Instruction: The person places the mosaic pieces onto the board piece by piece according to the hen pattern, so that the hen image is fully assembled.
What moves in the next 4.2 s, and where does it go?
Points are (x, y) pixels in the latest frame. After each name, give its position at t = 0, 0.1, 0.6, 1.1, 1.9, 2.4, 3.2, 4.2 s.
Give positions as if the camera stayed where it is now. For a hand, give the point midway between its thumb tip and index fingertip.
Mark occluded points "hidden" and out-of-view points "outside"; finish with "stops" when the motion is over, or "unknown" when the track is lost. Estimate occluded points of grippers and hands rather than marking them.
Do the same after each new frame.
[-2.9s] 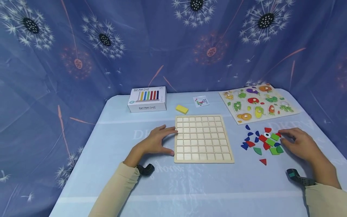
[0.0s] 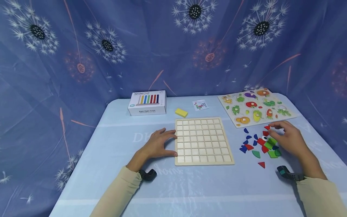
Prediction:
red triangle mosaic piece: (267, 128) (262, 126) (226, 118) (187, 126) (181, 133) stops
right hand: (271, 129) (266, 127) (228, 119) (189, 128) (182, 134) (183, 134) (182, 133) (265, 130)

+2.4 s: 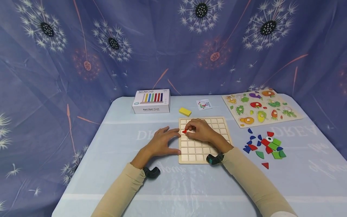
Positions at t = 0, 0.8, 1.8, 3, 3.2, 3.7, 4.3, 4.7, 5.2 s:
red quarter-circle mosaic piece: (271, 134) (271, 134) (271, 134) (271, 130) (270, 131) (270, 131) (271, 130) (270, 128) (262, 121)
right hand: (186, 133) (186, 131) (270, 130) (275, 133) (274, 133) (274, 132) (276, 131) (276, 129) (267, 122)

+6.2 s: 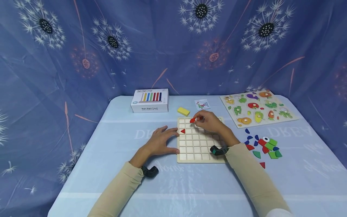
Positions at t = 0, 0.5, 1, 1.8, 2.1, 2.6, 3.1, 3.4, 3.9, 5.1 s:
white eye mosaic piece: (266, 139) (266, 139) (266, 139) (266, 139) (266, 139) (266, 139) (266, 139) (265, 139) (265, 133) (263, 131)
right hand: (195, 122) (191, 126) (191, 127) (191, 127) (191, 127) (205, 127) (271, 139) (271, 143) (270, 136) (267, 134)

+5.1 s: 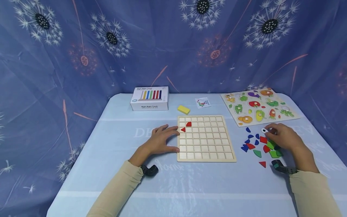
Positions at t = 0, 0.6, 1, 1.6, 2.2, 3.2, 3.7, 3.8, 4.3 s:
white eye mosaic piece: (265, 130) (255, 126) (233, 122) (195, 125) (189, 129) stops
right hand: (268, 134) (258, 129) (236, 125) (197, 127) (191, 132) (190, 131) (194, 130) (199, 130) (256, 132)

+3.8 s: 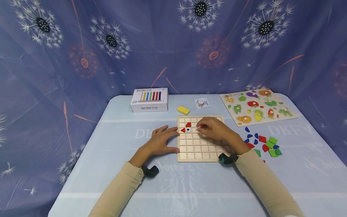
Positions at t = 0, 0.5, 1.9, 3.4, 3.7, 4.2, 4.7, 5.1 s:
light green square mosaic piece: (273, 140) hidden (271, 138) (205, 125) (191, 132) (189, 136) stops
right hand: (199, 130) (254, 132) (277, 141) (208, 128) (194, 134) (191, 138) stops

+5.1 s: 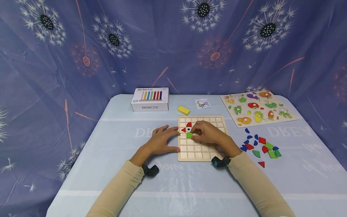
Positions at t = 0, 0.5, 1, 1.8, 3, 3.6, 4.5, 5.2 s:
light green square mosaic piece: (269, 146) (269, 146) (269, 146) hidden (269, 142) (269, 142) (264, 138) (236, 130)
right hand: (191, 137) (192, 137) (192, 137) (262, 141) (274, 146) (275, 146) (268, 143) (240, 134)

